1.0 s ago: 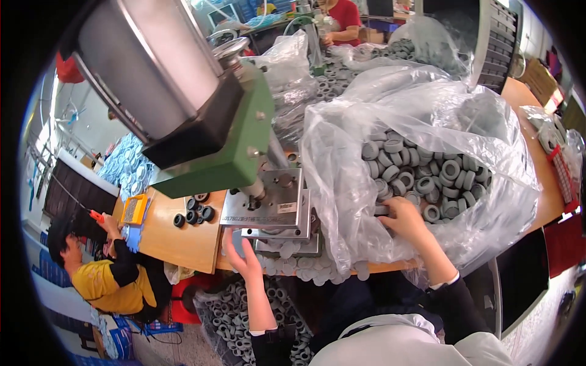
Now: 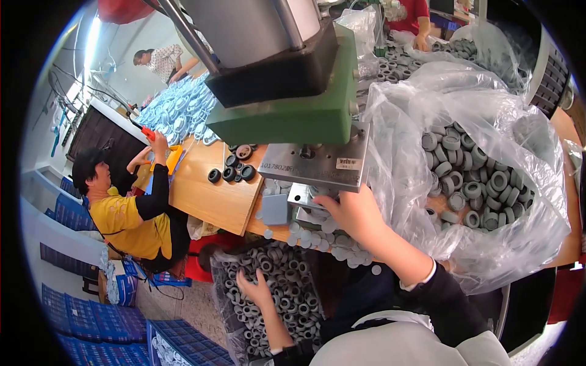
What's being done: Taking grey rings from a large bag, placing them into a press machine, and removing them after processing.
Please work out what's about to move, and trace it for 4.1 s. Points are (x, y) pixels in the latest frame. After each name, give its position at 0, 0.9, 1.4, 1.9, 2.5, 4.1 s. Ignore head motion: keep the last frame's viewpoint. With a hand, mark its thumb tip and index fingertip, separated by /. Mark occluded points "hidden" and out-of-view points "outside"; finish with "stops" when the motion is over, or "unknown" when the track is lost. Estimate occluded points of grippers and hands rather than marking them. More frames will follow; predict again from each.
grey ring: hidden (460, 201) (383, 203) (332, 192) hidden hidden
grey ring: hidden hidden hidden (466, 200) (450, 183) (314, 204)
left hand: (257, 270)/(240, 271) (315, 206)/(294, 187) (331, 190)/(308, 178) (267, 237)/(251, 228) (294, 209)/(282, 195) (313, 205)/(296, 191)
right hand: (321, 206)/(327, 178) (458, 208)/(464, 198) (378, 225)/(388, 206) (329, 206)/(338, 178) (450, 195)/(453, 183) (440, 199)/(455, 174)

